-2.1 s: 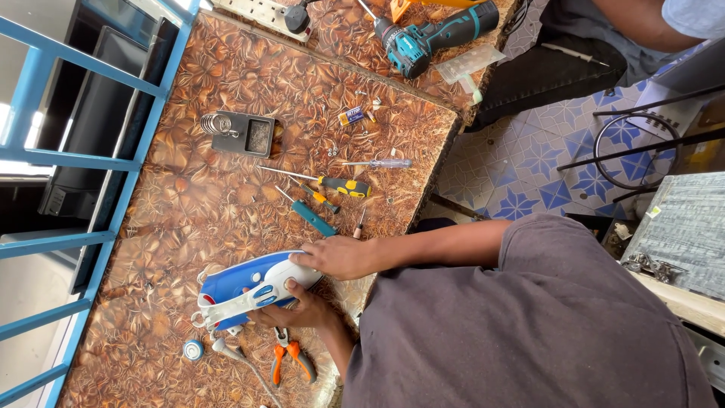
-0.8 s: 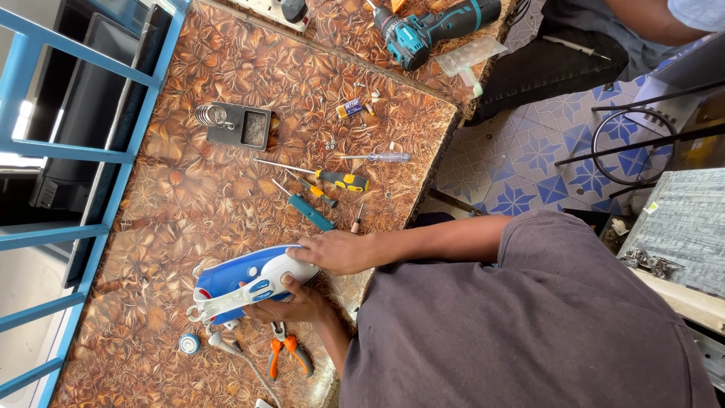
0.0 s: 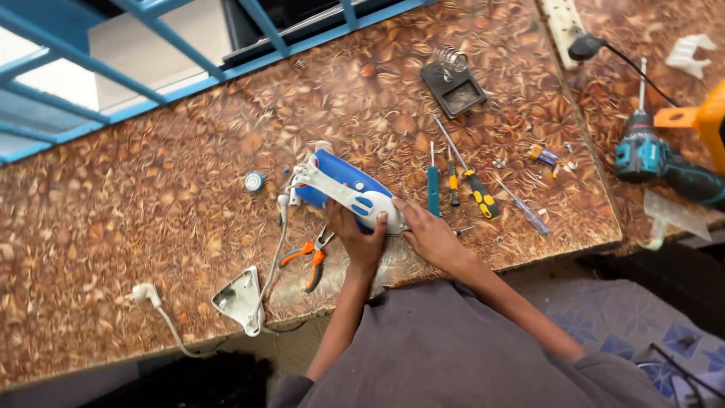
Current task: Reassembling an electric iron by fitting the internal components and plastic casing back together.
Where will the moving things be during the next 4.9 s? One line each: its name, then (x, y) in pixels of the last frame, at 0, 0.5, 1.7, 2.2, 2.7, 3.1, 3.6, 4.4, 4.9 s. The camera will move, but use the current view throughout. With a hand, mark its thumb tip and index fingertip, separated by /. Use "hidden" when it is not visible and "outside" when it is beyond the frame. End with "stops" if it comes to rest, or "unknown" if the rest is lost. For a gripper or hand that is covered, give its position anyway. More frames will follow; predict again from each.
blue and white electric iron: (344, 194) (344, 194) (369, 196) (351, 192) (352, 191) (348, 188) (347, 188) (338, 191) (336, 190)
left hand: (390, 216)/(351, 196) (388, 214)/(353, 197) (401, 209)/(371, 193) (383, 209)/(347, 189) (385, 211)/(344, 188) (374, 217)/(349, 190) stops
right hand: (405, 236)/(394, 202) (406, 235)/(394, 201) (421, 231)/(404, 201) (404, 232)/(397, 199) (402, 231)/(396, 201) (380, 218)/(383, 210) (378, 217)/(378, 215) stops

